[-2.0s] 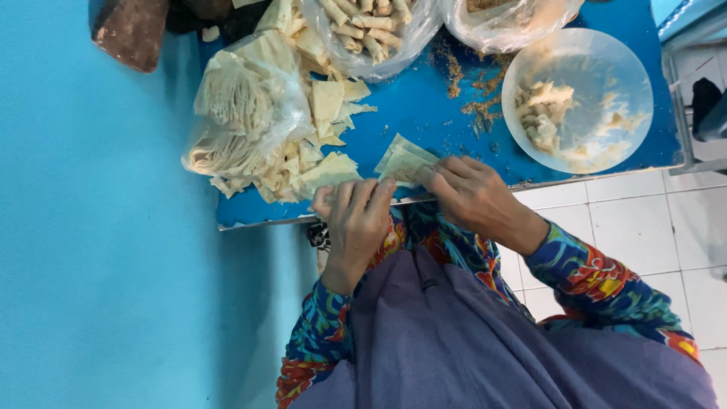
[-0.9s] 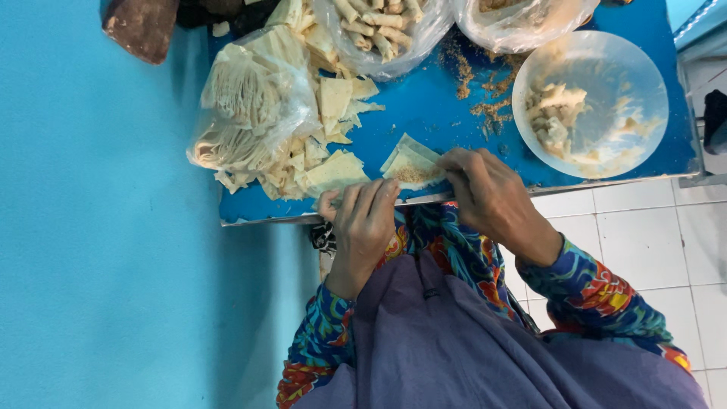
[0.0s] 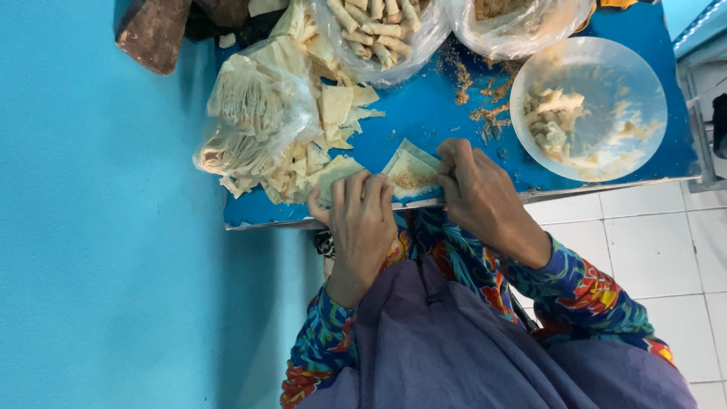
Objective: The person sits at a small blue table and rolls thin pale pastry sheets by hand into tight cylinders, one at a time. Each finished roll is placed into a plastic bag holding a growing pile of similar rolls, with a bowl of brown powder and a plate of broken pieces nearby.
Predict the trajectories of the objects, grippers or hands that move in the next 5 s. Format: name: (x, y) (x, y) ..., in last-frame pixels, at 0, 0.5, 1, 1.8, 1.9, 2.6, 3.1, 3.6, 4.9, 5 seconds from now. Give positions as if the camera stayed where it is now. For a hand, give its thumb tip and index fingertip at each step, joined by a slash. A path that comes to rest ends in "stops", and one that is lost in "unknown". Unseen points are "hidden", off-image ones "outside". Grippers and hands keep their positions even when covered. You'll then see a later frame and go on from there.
left hand: (389, 186)/(384, 181) (390, 183)/(381, 178) (392, 183)/(388, 185) (410, 196)/(416, 183) (408, 196)/(415, 185) (406, 193)/(413, 188) (410, 193)/(413, 186) (410, 191)/(413, 187) (395, 179)/(395, 174) (394, 180)/(395, 173)
right hand: (443, 176)/(445, 152) (440, 177)/(436, 148) (433, 179)/(424, 151) (435, 176)/(421, 150) (436, 171)/(425, 145) (430, 183)/(418, 147) (434, 177)/(429, 139) (444, 183)/(439, 158) (414, 184)/(410, 145) (416, 180)/(413, 143)

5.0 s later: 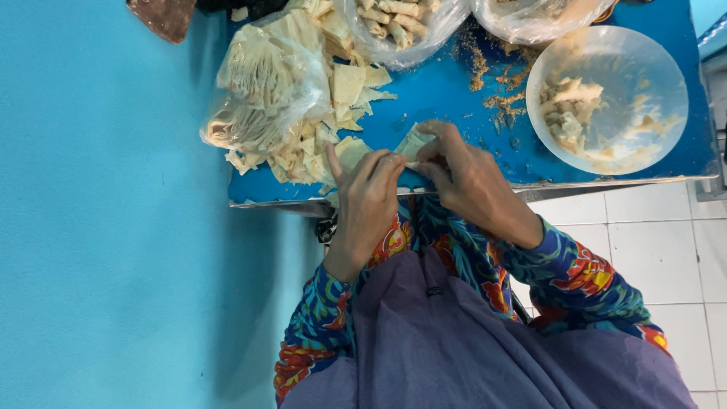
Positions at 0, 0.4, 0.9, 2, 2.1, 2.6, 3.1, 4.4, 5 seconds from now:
left hand: (401, 166)/(402, 160) (413, 176)/(404, 176) (407, 178)/(408, 165) (406, 162)/(405, 160) (406, 162)/(407, 160) (407, 162)/(408, 160) (408, 149)/(406, 152) (414, 184)/(411, 169) (414, 185)/(414, 166)
right hand: (422, 167)/(422, 128) (426, 165)/(424, 126) (441, 164)/(434, 127) (427, 161)/(416, 122) (423, 162)/(415, 117) (434, 164)/(421, 124) (426, 157)/(408, 108) (406, 150)/(403, 92) (493, 20)/outside

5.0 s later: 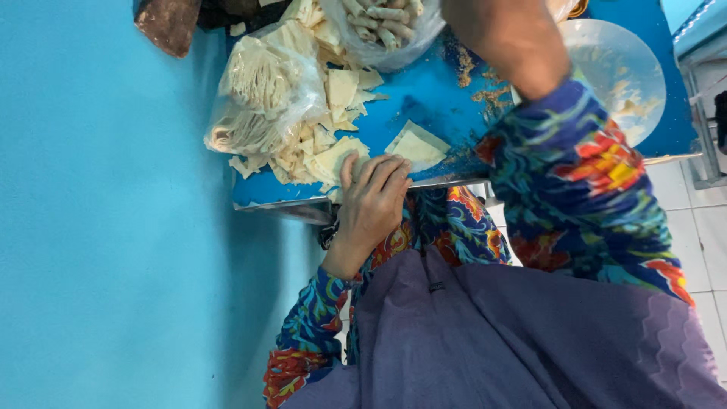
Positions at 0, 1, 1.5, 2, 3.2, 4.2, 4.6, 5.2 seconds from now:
left hand: (410, 181)/(408, 164) (406, 182)/(407, 165) (409, 182)/(405, 168) (396, 167)/(387, 161) (397, 171)/(407, 157) (398, 157)/(405, 151) (400, 153)/(406, 152) (393, 150)/(402, 143)
right hand: (474, 23)/(452, 0) (476, 83)/(458, 73) unknown

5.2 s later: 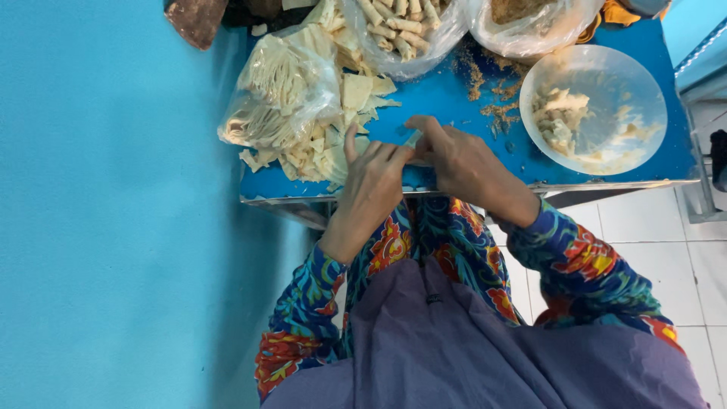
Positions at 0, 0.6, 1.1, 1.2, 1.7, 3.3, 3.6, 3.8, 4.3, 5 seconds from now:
left hand: (399, 160)/(409, 154) (400, 147)/(405, 149) (400, 150)/(403, 148) (405, 149)/(405, 148) (402, 170)/(406, 154) (407, 174)/(402, 156) (404, 152)/(392, 143) (403, 152)/(396, 147) (409, 150)/(402, 147) (413, 163)/(420, 150)
right hand: (421, 160)/(412, 122) (419, 147)/(414, 117) (424, 149)/(413, 116) (423, 156)/(416, 126) (437, 167)/(423, 132) unknown

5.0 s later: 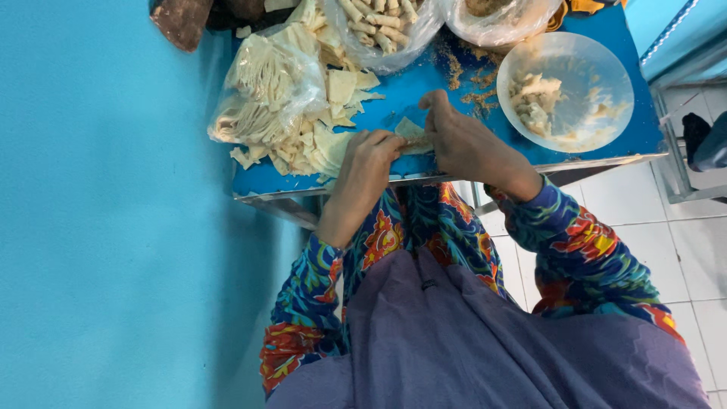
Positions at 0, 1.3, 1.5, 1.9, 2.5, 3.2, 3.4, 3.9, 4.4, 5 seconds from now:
pale triangular pastry sheet: (413, 139) (403, 137) (400, 138) (405, 133) (399, 134) hidden hidden hidden hidden hidden
small stack of pale pastry sheets: (333, 151) (333, 151) (333, 151) (333, 151) (333, 151) (354, 158) (355, 161) (346, 163) (339, 171) (347, 164)
left hand: (397, 154)/(404, 141) (392, 144)/(396, 141) (392, 137)/(391, 130) (392, 135)/(393, 137) (399, 147)/(397, 125) (353, 178)/(332, 132) (352, 184)/(334, 132) (325, 188)/(303, 165) (333, 172)/(311, 167) (351, 183)/(320, 164)
right hand: (438, 142)/(428, 110) (417, 147)/(406, 112) (407, 133)/(399, 96) (416, 142)/(407, 110) (418, 159)/(411, 123) (411, 64)/(400, 37) (356, 152)/(342, 98) (372, 120)/(339, 76) (351, 154)/(324, 111) (351, 154)/(334, 117)

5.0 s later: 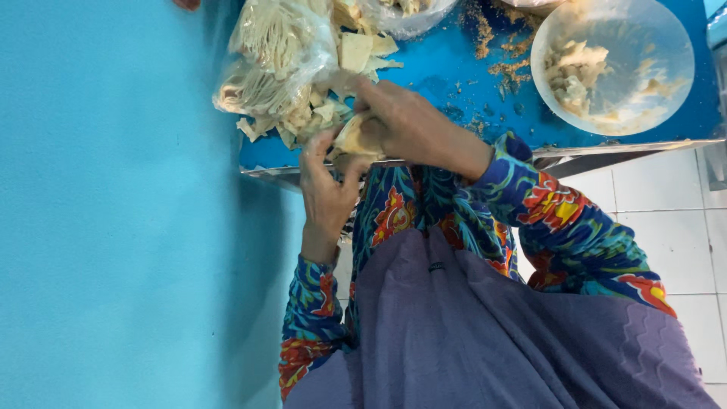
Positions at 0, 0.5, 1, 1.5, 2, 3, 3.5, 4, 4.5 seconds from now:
small stack of pale pastry sheets: (358, 137) (425, 139) (455, 109) (485, 72) (378, 138) (347, 114) stops
pale triangular pastry sheet: hidden hidden hidden hidden hidden (447, 79) (436, 131) stops
left hand: (363, 158)/(331, 135) (361, 139)/(356, 124) (344, 111)/(345, 90) (345, 103)/(348, 90) (357, 126)/(376, 126) (349, 120)/(309, 84) (421, 164)/(415, 152) (393, 156)/(407, 149) (407, 162)/(412, 155)
right hand: (364, 126)/(347, 84) (438, 137)/(423, 80) (468, 97)/(458, 55) (492, 65)/(478, 21) (386, 127)/(381, 69) (471, 98)/(476, 80) (541, 129)/(538, 87) (582, 161)/(567, 97) (589, 152)/(590, 118)

